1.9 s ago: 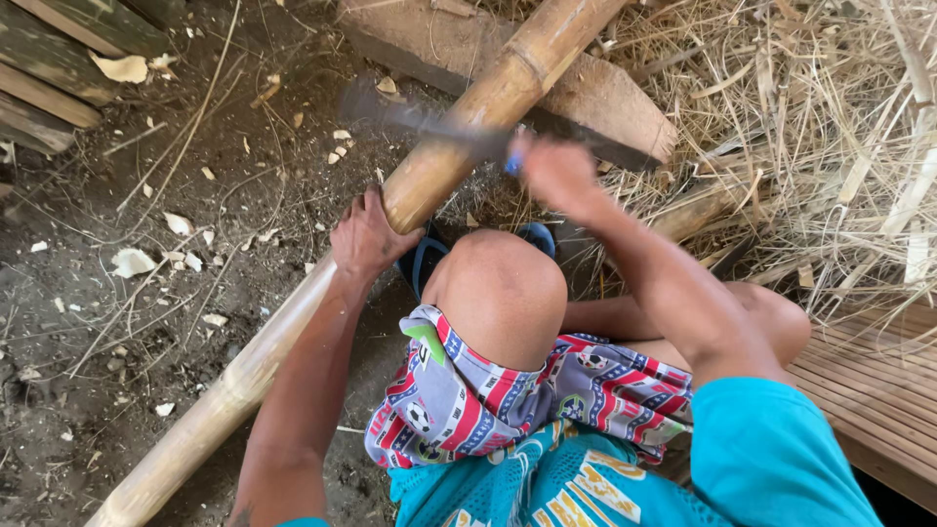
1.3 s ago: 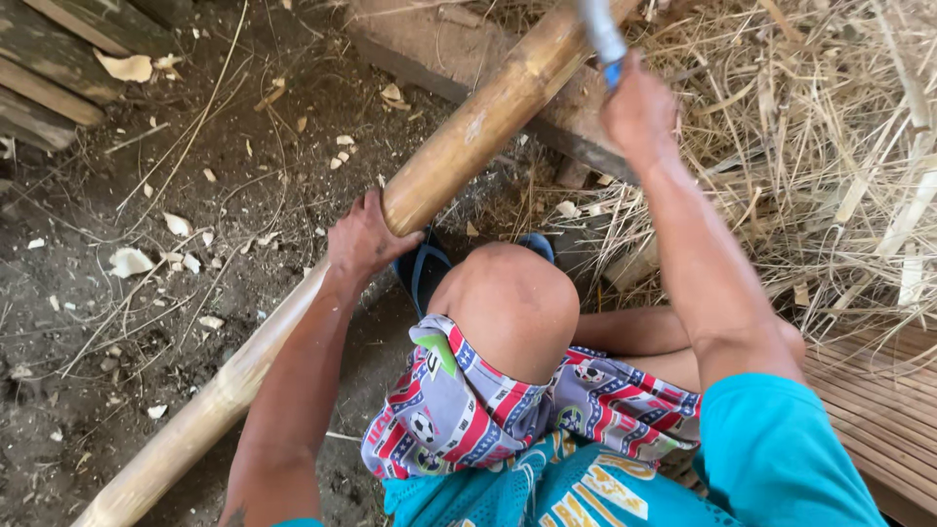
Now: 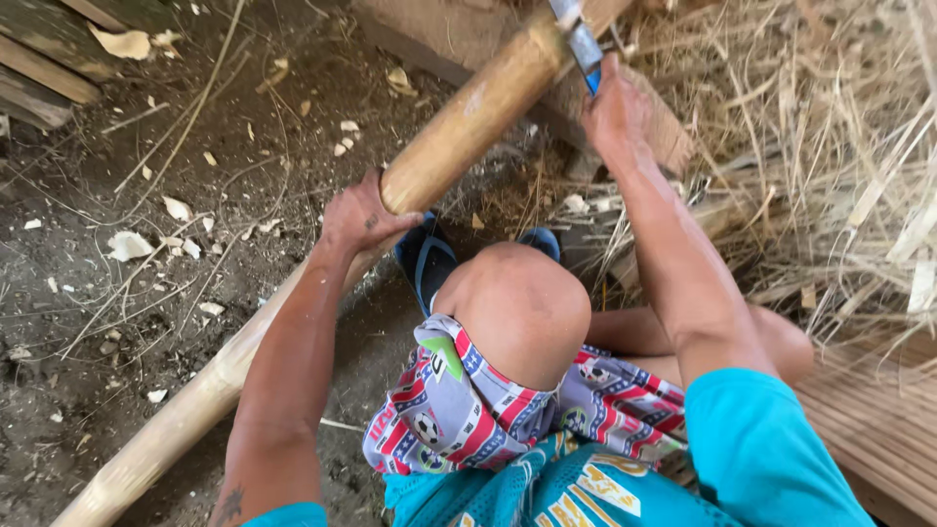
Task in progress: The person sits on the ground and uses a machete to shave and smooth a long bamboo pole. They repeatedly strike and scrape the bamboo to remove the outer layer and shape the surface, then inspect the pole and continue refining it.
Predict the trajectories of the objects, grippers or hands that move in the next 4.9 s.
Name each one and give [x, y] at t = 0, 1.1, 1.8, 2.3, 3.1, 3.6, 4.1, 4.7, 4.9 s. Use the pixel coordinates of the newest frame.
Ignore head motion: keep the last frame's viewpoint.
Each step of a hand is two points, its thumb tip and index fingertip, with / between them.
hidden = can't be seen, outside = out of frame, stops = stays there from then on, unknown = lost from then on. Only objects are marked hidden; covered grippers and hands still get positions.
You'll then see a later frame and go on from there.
machete with blue handle: [575, 32] [563, 30] [538, 42] [693, 16] [499, 47] [543, 37] [549, 35] [460, 123] outside
left hand: [421, 223]/[378, 180] [424, 229]/[384, 173] [424, 225]/[380, 173] [423, 225]/[383, 168] [423, 224]/[384, 175] [423, 225]/[380, 170] [419, 225]/[377, 173] [417, 220]/[377, 170] [425, 209]/[386, 149]
right hand: [593, 92]/[598, 71] [596, 90]/[604, 75] [584, 112]/[593, 90] [672, 88]/[695, 64] [558, 137]/[564, 115] [601, 84]/[585, 119] [596, 97]/[608, 95] [556, 139]/[553, 137] [654, 53]/[659, 39]

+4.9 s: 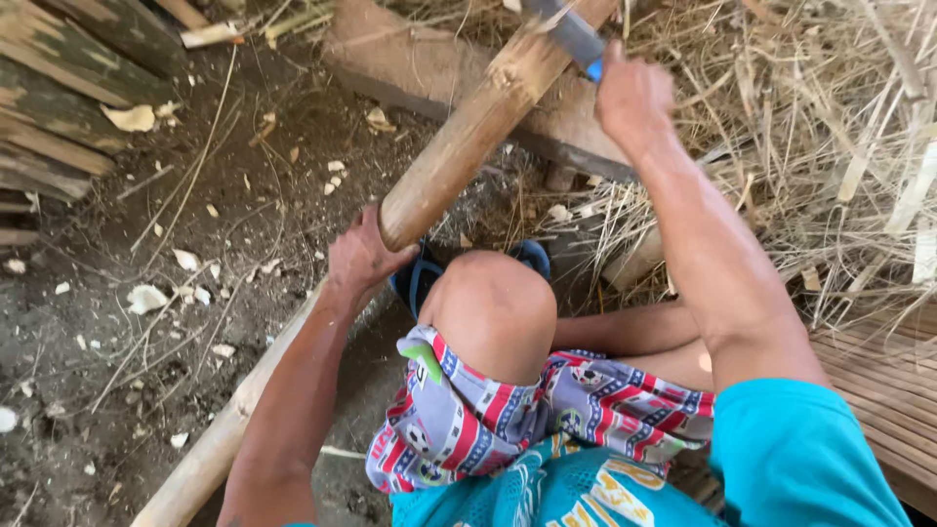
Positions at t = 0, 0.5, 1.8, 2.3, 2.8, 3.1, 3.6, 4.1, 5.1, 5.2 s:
long bamboo pole: [404, 217] [445, 172] [423, 209] [415, 224] [415, 223] [412, 228] [411, 230] [410, 232] [412, 227] [410, 237]
machete with blue handle: [571, 32] [612, 11] [511, 82] [506, 83] [579, 43] [426, 179] [426, 186] [556, 72] [628, 61] [609, 63]
left hand: [417, 249]/[377, 199] [464, 202]/[425, 138] [433, 242]/[393, 181] [431, 258]/[381, 209] [430, 260]/[381, 208] [428, 257]/[379, 214] [427, 254]/[378, 222] [426, 261]/[377, 218] [425, 265]/[385, 223] [424, 268]/[390, 232]
right hand: [612, 83]/[615, 69] [646, 75]/[652, 56] [544, 161]/[567, 139] [561, 133]/[565, 140] [607, 94]/[614, 79] [519, 189]/[516, 174] [520, 172]/[519, 163] [584, 119]/[589, 103] [631, 98]/[647, 81] [635, 126]/[644, 106]

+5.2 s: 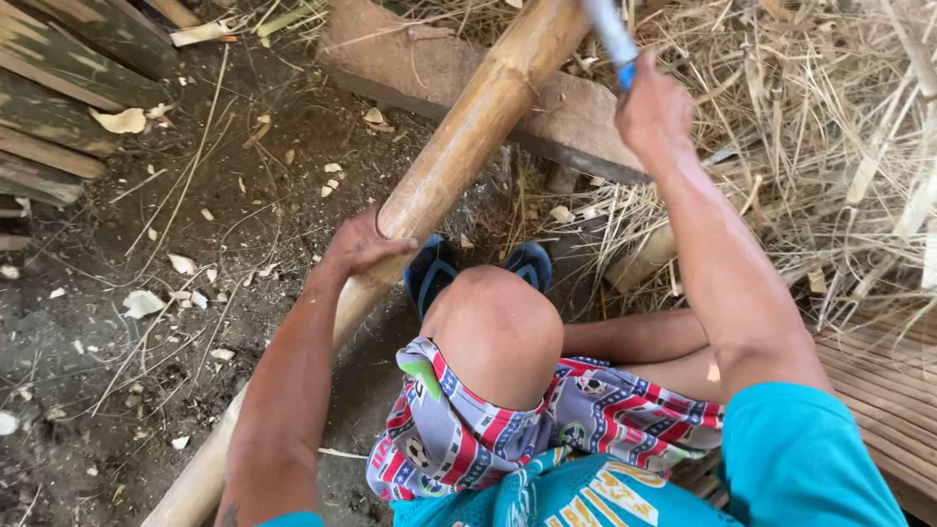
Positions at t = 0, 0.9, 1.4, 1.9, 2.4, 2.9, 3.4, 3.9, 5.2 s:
long bamboo pole: [404, 215] [423, 210] [420, 211] [416, 204] [414, 206] [410, 199] [409, 199] [419, 225] [434, 225]
machete with blue handle: [611, 31] [443, 111] [517, 58] [423, 147] [459, 139] [418, 151] [446, 122] [671, 37] [442, 169]
left hand: [419, 246]/[384, 210] [436, 242]/[389, 190] [433, 242]/[387, 197] [429, 237]/[385, 190] [430, 235]/[384, 193] [424, 232]/[391, 186] [425, 234]/[384, 197] [416, 245]/[403, 212] [449, 260]/[399, 215]
right hand: [637, 98]/[646, 76] [536, 150]/[527, 135] [570, 121]/[577, 111] [521, 165]/[518, 157] [564, 144]/[560, 133] [521, 163]/[525, 157] [542, 127]/[548, 136] [657, 94]/[678, 74] [546, 182]/[539, 169]

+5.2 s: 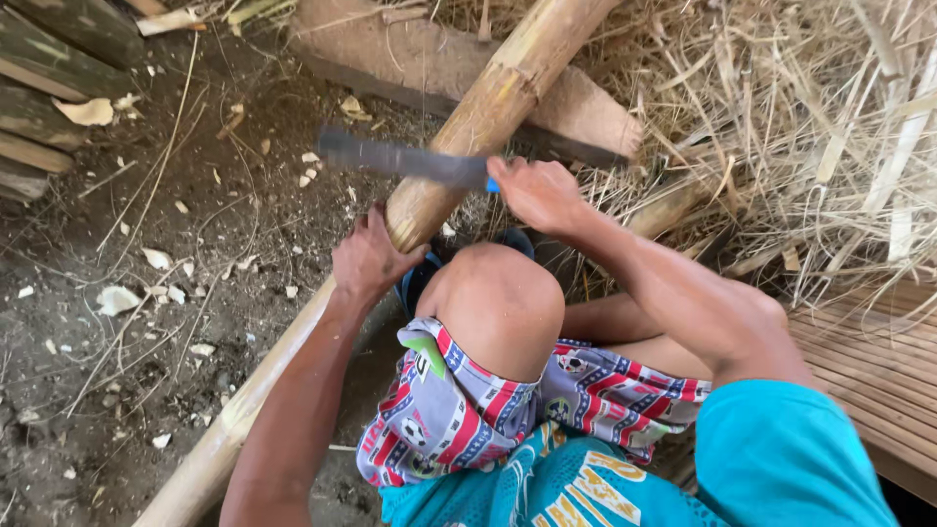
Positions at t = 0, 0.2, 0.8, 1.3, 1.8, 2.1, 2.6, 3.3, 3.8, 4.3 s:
long bamboo pole: [411, 218] [414, 222] [404, 213] [403, 215] [398, 210] [402, 213] [403, 211] [404, 209] [400, 207] [398, 201]
machete with blue handle: [417, 162] [586, 34] [457, 74] [524, 52] [409, 143] [672, 37] [436, 92] [515, 59] [568, 45] [448, 81]
left hand: [427, 252]/[376, 209] [428, 255]/[376, 205] [419, 244]/[377, 203] [417, 244]/[379, 208] [412, 238]/[375, 202] [415, 239]/[383, 206] [422, 242]/[368, 186] [422, 240]/[374, 193] [420, 235]/[372, 186] [417, 228]/[368, 186]
right hand: [519, 173]/[513, 160] [606, 80]/[608, 73] [533, 144]/[532, 129] [577, 109]/[575, 125] [506, 167]/[510, 164] [655, 74]/[675, 47] [511, 166]/[515, 145] [561, 110]/[561, 96] [598, 102]/[604, 97] [531, 149]/[527, 140]

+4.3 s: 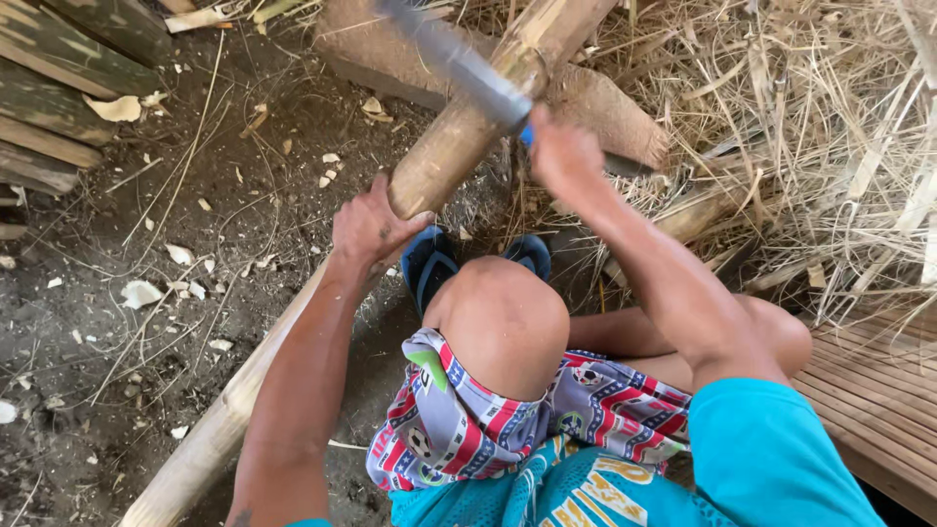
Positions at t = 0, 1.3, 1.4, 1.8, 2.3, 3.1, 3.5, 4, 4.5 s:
machete with blue handle: [468, 70] [432, 152] [533, 48] [421, 144] [423, 153] [563, 43] [422, 167] [559, 47] [455, 119]
right hand: [551, 141]/[547, 132] [537, 173]/[531, 161] [593, 103]/[592, 99] [525, 175]/[523, 166] [525, 164]/[515, 152] [597, 114]/[609, 91] [520, 186]/[518, 179] [599, 107]/[605, 95] [552, 142]/[551, 139]

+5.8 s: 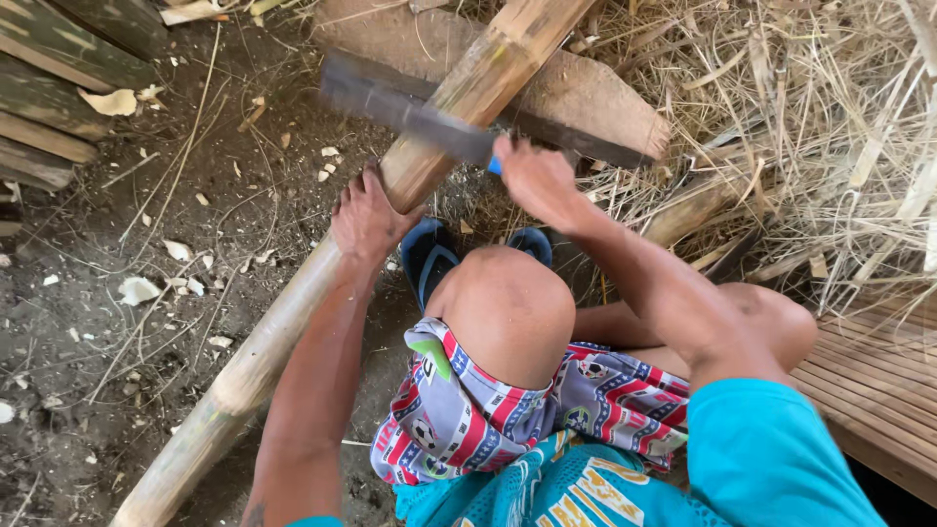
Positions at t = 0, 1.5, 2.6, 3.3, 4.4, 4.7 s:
long bamboo pole: [400, 186] [402, 173] [424, 212] [398, 227] [405, 195] [404, 198]
machete with blue handle: [422, 120] [577, 6] [602, 8] [495, 70] [440, 101] outside
left hand: [426, 211]/[367, 159] [427, 198]/[372, 140] [471, 174]/[445, 149] [381, 247]/[359, 226] [421, 232]/[377, 178] [420, 234]/[376, 177]
right hand: [517, 162]/[511, 143] [613, 68]/[620, 51] [621, 92]/[640, 68] [565, 145]/[572, 119] [529, 150]/[536, 135] [638, 49]/[652, 32]

